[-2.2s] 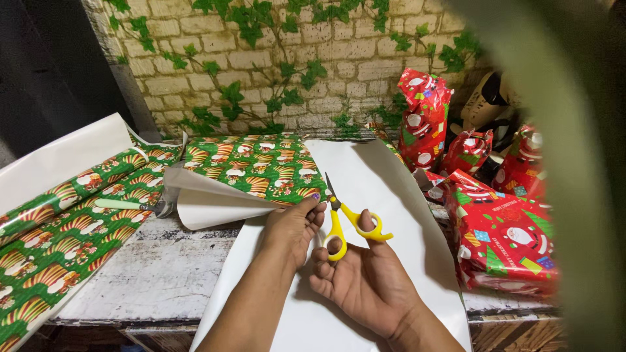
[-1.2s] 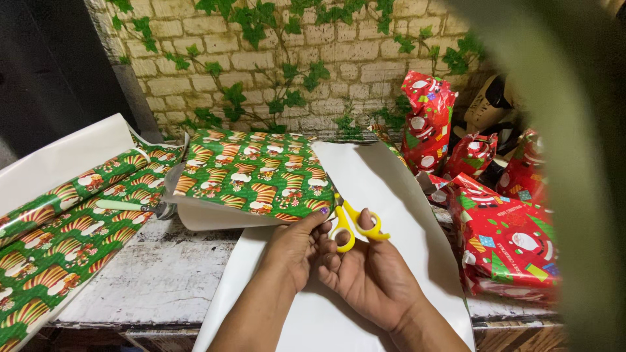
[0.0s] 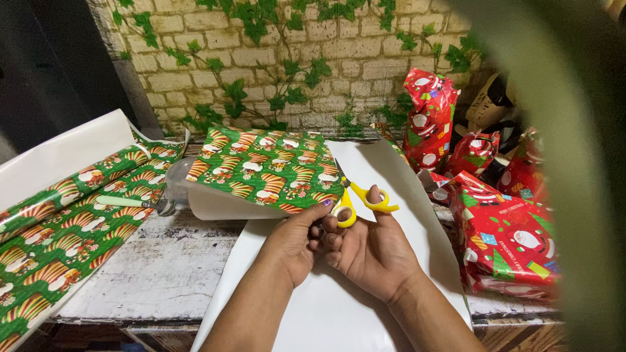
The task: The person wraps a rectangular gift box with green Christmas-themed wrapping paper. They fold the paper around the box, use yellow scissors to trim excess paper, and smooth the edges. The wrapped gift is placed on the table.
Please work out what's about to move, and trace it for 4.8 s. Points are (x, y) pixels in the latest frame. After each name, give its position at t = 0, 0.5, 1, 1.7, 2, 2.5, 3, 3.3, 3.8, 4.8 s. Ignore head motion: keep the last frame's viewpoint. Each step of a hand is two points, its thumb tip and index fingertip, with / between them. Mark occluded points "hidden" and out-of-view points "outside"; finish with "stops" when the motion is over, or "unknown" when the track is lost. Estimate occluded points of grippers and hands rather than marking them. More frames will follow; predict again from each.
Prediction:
small green wrapping paper piece: (266, 173) (269, 168) (271, 175) (271, 175) (276, 176) (270, 175) (277, 181) (269, 180) (274, 184) (273, 186)
left hand: (326, 203)/(325, 217) (325, 210)/(324, 217) (320, 211)/(323, 229) (319, 216)/(321, 218) (280, 193)/(292, 207) (295, 203)/(298, 206) (300, 213)/(308, 215) (299, 215)/(303, 216) (303, 221)/(305, 221) (306, 229)/(306, 229)
right hand: (378, 184)/(346, 216) (373, 189)/(342, 220) (372, 190)/(334, 220) (376, 190)/(341, 224) (373, 187)/(338, 227) (388, 189)/(344, 229) (390, 187)/(338, 222) (377, 188)/(335, 221) (373, 190)/(344, 223) (371, 184)/(321, 210)

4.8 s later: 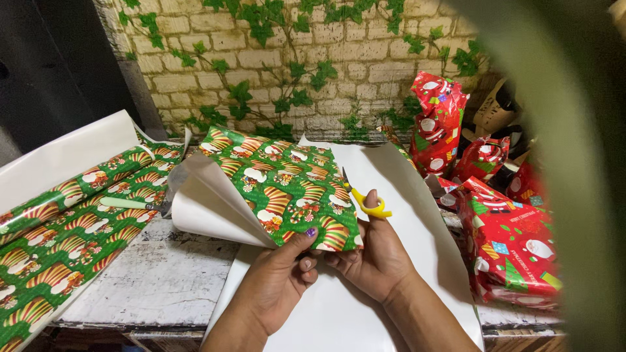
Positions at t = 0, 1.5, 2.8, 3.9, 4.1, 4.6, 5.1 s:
yellow scissors: (360, 199) (366, 192) (363, 181) (366, 177) (365, 178) (372, 172) (371, 172)
left hand: (310, 234)/(309, 233) (305, 233)/(304, 234) (288, 231)/(289, 231) (299, 245)/(296, 243) (300, 243)/(297, 242) (298, 243)/(297, 241) (299, 249)/(298, 245)
right hand: (375, 188)/(325, 214) (382, 178)/(359, 211) (387, 166)/(359, 202) (385, 163)/(364, 191) (379, 164)/(361, 190) (391, 158)/(368, 185) (386, 158)/(366, 185)

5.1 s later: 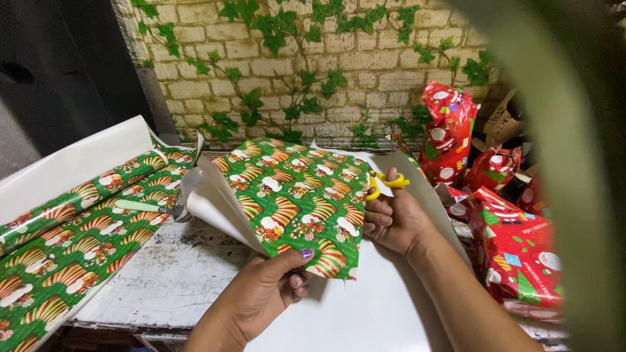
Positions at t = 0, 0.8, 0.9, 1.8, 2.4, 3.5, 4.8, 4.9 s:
yellow scissors: (380, 180) (389, 173) (394, 171) (411, 180) (411, 181) (409, 177) (428, 206) (428, 206)
small green wrapping paper piece: (290, 203) (286, 207) (285, 208) (272, 213) (249, 179) (178, 165) stops
large green wrapping paper sheet with white back: (366, 279) (366, 279) (366, 279) (366, 279) (366, 279) (366, 279) (334, 240) (331, 239)
left hand: (308, 255)/(307, 250) (293, 266)/(294, 265) (290, 267)/(289, 268) (277, 261)/(281, 261) (290, 202)/(290, 214) (242, 196)/(241, 209) (245, 211)/(240, 185) (247, 210)/(252, 200)
right hand: (395, 166)/(375, 193) (400, 161)/(381, 190) (405, 161)/(384, 191) (420, 165)/(393, 195) (404, 167)/(377, 189) (370, 184)/(376, 202) (423, 205)/(431, 201) (418, 209)/(430, 202)

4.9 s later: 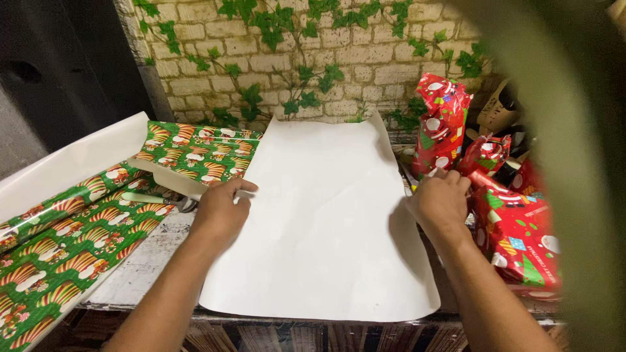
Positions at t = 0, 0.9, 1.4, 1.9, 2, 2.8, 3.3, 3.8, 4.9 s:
large green wrapping paper sheet with white back: (323, 217) (333, 178) (316, 133) (310, 148) (310, 151) (315, 158) (326, 181) (329, 169) (336, 166)
left hand: (247, 200)/(251, 191) (238, 180)/(236, 176) (226, 172)/(230, 180) (235, 169)/(236, 161) (236, 172)/(238, 168) (241, 177)/(240, 173) (249, 193)/(239, 187) (254, 196)/(245, 174) (255, 196)/(240, 165)
right hand: (414, 196)/(427, 189) (416, 194)/(414, 190) (388, 212)/(388, 183) (400, 173)/(397, 187) (398, 174)/(404, 193) (404, 189)/(415, 171) (405, 197)/(417, 183) (404, 195)/(401, 188) (408, 190)/(420, 172)

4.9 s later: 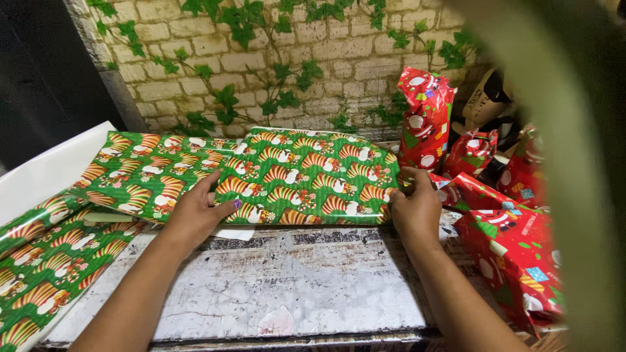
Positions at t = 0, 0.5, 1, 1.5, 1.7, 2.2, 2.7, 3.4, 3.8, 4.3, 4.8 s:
left hand: (235, 206)/(218, 174) (244, 206)/(220, 181) (238, 209)/(213, 184) (244, 209)/(224, 181) (251, 183)/(242, 167) (249, 186)/(237, 193) (245, 183)/(226, 188) (333, 202)/(316, 174) (340, 212)/(321, 183) (334, 203)/(312, 177) (345, 229)/(342, 201)
right hand: (394, 191)/(405, 172) (386, 195)/(387, 184) (379, 197)/(377, 187) (372, 204)/(374, 197) (369, 206)/(371, 201) (368, 208)/(370, 200) (362, 206)/(366, 195) (378, 203)/(396, 191) (397, 191)/(408, 181) (397, 188)/(406, 179) (405, 192)/(409, 188)

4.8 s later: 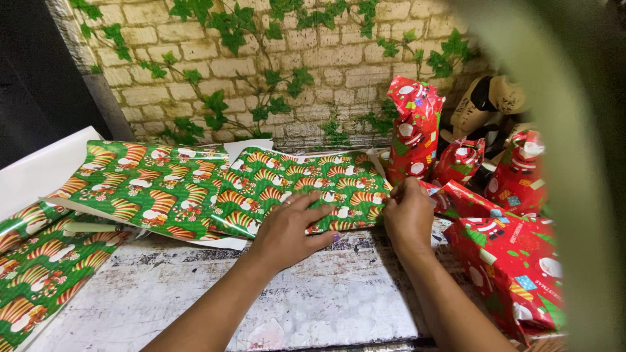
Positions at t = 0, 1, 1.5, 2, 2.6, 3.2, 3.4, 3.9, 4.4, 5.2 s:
large green wrapping paper sheet with white back: (303, 188) (309, 180) (307, 180) (300, 189) (299, 189) (298, 188) (297, 187) (299, 185) (304, 191) (285, 188)
left hand: (334, 239)/(331, 209) (323, 220)/(328, 204) (321, 219)/(324, 199) (307, 211)/(299, 192) (337, 231)/(318, 197) (333, 226)/(319, 195) (332, 226)/(319, 195) (332, 228)/(321, 195) (263, 171)/(256, 159) (218, 185)/(206, 194)
right hand: (395, 200)/(398, 195) (389, 206)/(400, 180) (381, 205)/(387, 194) (351, 218)/(351, 213) (351, 233)/(363, 224) (350, 229)/(362, 222) (348, 236)/(356, 224) (345, 236)/(358, 208) (342, 218)/(353, 204) (359, 211)/(379, 206)

